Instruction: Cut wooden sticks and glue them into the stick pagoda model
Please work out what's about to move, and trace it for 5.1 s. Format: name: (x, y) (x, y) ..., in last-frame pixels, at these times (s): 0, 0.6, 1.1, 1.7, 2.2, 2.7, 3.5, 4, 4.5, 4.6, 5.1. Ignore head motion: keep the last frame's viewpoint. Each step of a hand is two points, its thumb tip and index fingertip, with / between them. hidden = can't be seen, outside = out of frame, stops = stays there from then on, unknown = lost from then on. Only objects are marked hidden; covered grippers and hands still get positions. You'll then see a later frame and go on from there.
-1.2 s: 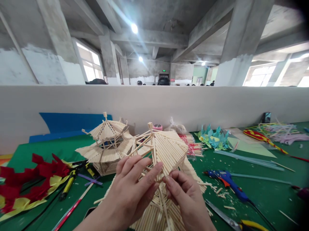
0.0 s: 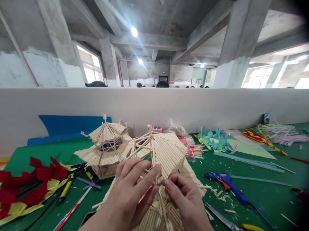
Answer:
right hand: (165, 181)/(166, 191) (165, 181)/(166, 190) (165, 181)/(166, 190) (165, 181)/(167, 189) (166, 181)/(166, 189) (166, 181)/(166, 190) (209, 185)/(210, 183) (201, 187)/(197, 185) (168, 180)/(168, 190) stops

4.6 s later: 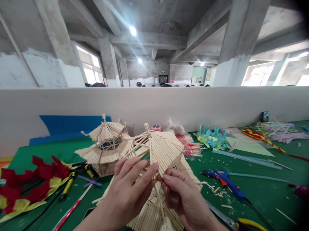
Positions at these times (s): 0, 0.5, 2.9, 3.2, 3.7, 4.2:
scissors with red and yellow handles: (235, 225) (235, 225) outside outside outside outside
short wooden stick piece: (160, 176) (160, 176) hidden outside outside outside
right hand: (163, 175)/(165, 185) (162, 175)/(166, 184) outside outside outside outside

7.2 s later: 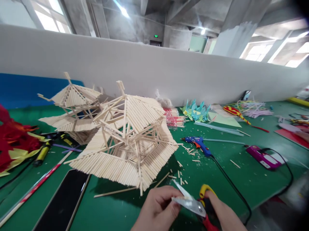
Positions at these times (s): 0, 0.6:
right hand: (201, 223)/(196, 199) outside/(194, 197)

